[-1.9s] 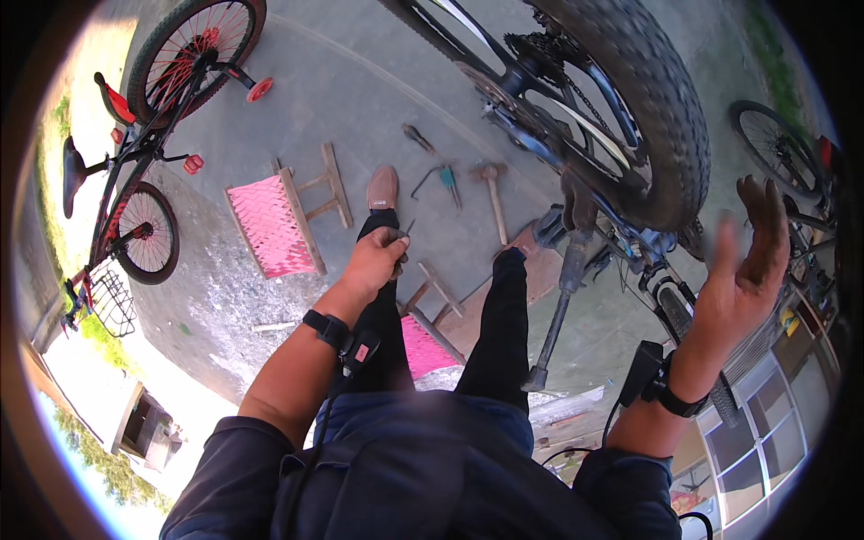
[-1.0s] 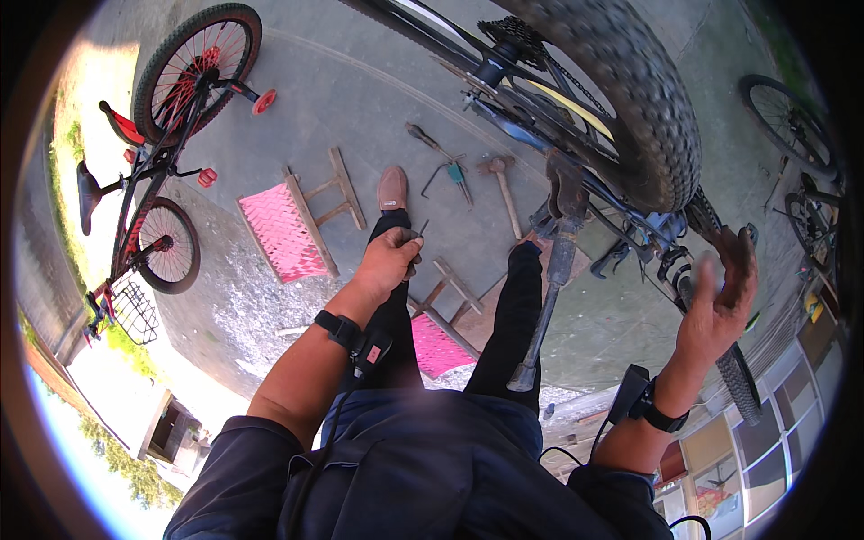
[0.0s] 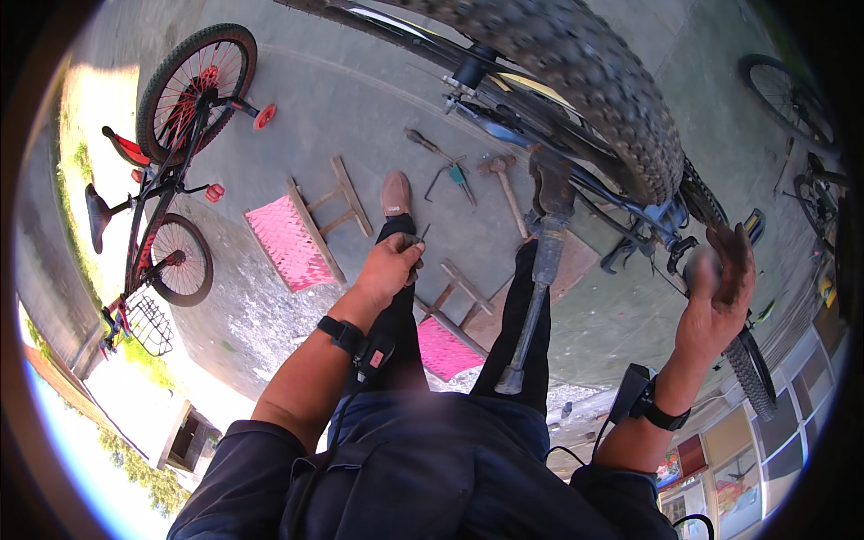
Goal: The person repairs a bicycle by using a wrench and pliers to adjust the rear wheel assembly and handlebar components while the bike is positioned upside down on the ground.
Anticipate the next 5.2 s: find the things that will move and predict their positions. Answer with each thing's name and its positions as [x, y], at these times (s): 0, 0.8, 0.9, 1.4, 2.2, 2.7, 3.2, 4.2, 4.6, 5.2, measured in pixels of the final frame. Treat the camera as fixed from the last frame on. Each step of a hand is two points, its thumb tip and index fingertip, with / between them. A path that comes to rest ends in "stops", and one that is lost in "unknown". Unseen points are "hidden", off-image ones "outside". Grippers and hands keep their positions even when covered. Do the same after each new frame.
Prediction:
black folding hex key tool: [420, 242] [430, 247] [430, 247] [458, 282] [460, 304] [449, 314] [491, 318] [513, 347] [524, 338] [520, 346]
mountain bike rear wheel with knobby tire: [520, 65] [520, 65] [520, 65] [520, 65] [520, 65] [520, 65] [503, 67] [521, 78] [484, 54] [484, 54]
left hand: [423, 245]/[423, 249] [434, 250]/[432, 256] [434, 251]/[431, 256] [461, 289]/[459, 290] [407, 265]/[408, 263] [247, 125]/[224, 84] [335, 35]/outside [359, 28]/outside [294, 205]/[288, 190] [321, 242]/[320, 229]
right hand: [705, 257]/[740, 229] [698, 272]/[723, 251] [691, 271]/[721, 251] [512, 321]/[517, 309] [459, 313]/[454, 306] [446, 318]/[441, 309] [503, 323]/[495, 307] [512, 352]/[491, 360] [522, 346]/[501, 349] [524, 352]/[500, 355]

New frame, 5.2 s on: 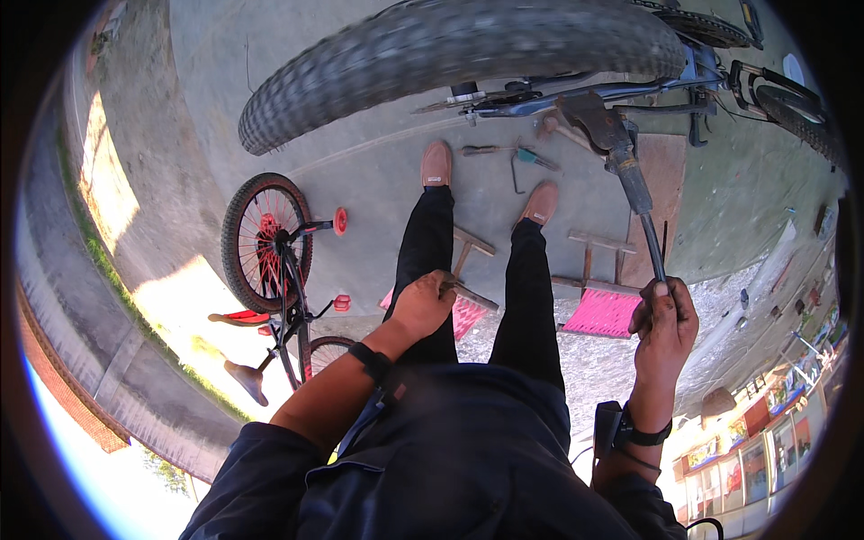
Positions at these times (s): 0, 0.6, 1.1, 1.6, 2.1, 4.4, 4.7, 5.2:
right hand: [664, 282]/[648, 296] [666, 285]/[654, 298] [666, 288]/[652, 301] [668, 289]/[654, 305] [668, 289]/[654, 306] [640, 287]/[635, 300] stops

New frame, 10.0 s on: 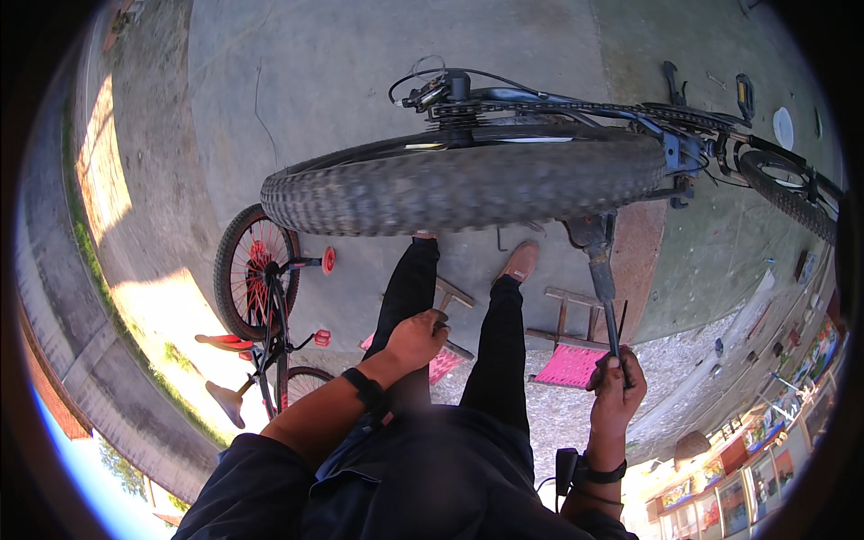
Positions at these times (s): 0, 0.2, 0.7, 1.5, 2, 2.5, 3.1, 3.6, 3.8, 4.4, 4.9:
right hand: [612, 361]/[609, 356] [615, 359]/[607, 364] [615, 359]/[603, 370] [612, 359]/[605, 358] [602, 360]/[600, 367] [601, 361]/[600, 371] [603, 361]/[600, 362] [610, 358]/[604, 364] [610, 359]/[603, 368] [615, 362]/[603, 362] [629, 386]/[601, 370]

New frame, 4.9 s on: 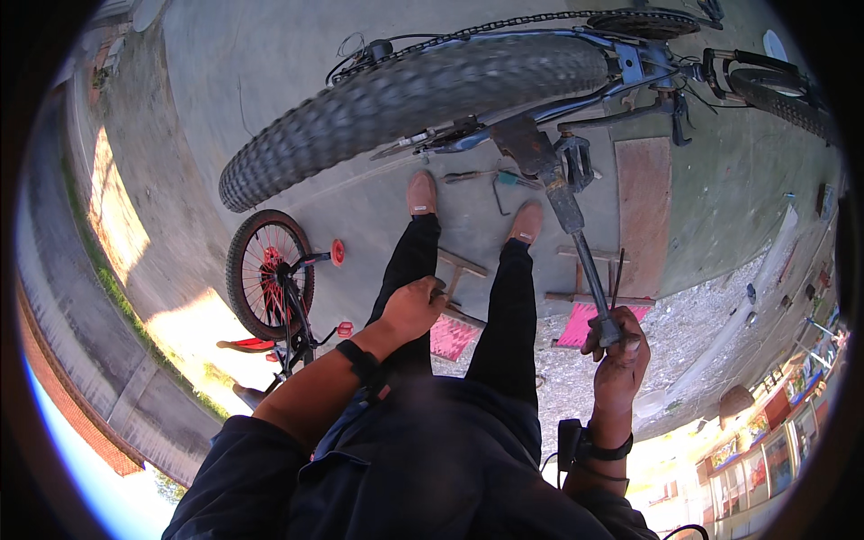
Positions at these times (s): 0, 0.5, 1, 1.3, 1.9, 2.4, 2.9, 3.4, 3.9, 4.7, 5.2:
black folding hex key tool: [613, 305] [561, 335] [520, 358] [514, 350] [486, 321] [475, 311] [471, 307] [471, 308] [472, 315] [506, 327] [560, 332]
left hand: [443, 297]/[438, 288] [468, 303]/[461, 293] [516, 308]/[513, 314] [506, 312]/[504, 318] [453, 298]/[454, 308] [437, 290]/[439, 304] [434, 288]/[435, 304] [432, 287]/[435, 303] [435, 282]/[435, 301] [475, 304]/[469, 318] [529, 319]/[519, 327]
right hand: [629, 336]/[600, 321] [557, 350]/[550, 343] [526, 376]/[522, 369] [519, 375]/[516, 361] [496, 336]/[500, 318] [488, 322]/[486, 304] [487, 322]/[482, 303] [488, 322]/[484, 304] [476, 334]/[478, 308] [524, 327]/[524, 320] [568, 340]/[567, 329]

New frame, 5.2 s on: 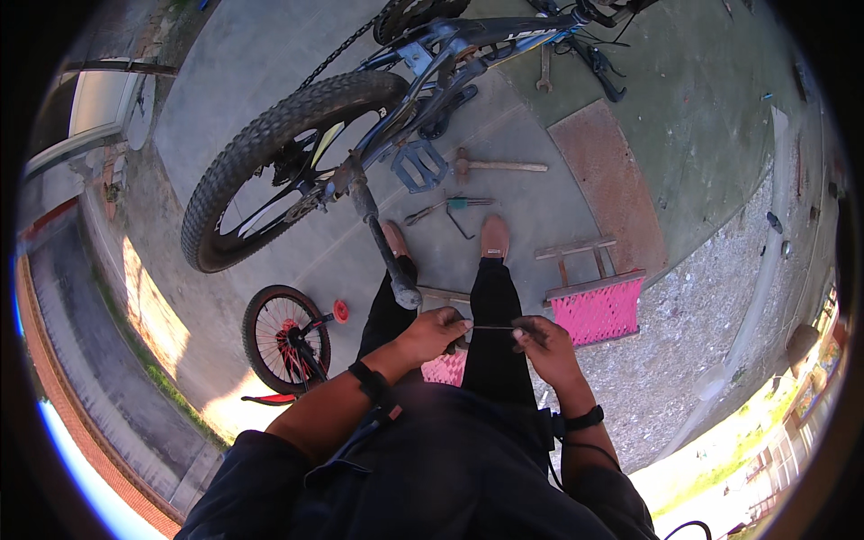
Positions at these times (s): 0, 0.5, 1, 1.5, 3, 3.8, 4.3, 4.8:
black folding hex key tool: [508, 328] [489, 331] [481, 301] [560, 230] [531, 213] [550, 191] [550, 194] [545, 187]
left hand: [468, 323]/[464, 333] [449, 303]/[453, 309] [437, 283]/[445, 293] [532, 234]/[541, 240] [499, 214]/[508, 215] [530, 209]/[530, 205] [526, 207]/[532, 210] [518, 206]/[528, 212]
right hand: [518, 334]/[517, 324] [496, 341]/[493, 325] [483, 318]/[481, 299] [570, 238]/[565, 230] [545, 219]/[535, 211] [560, 191]/[554, 185] stops

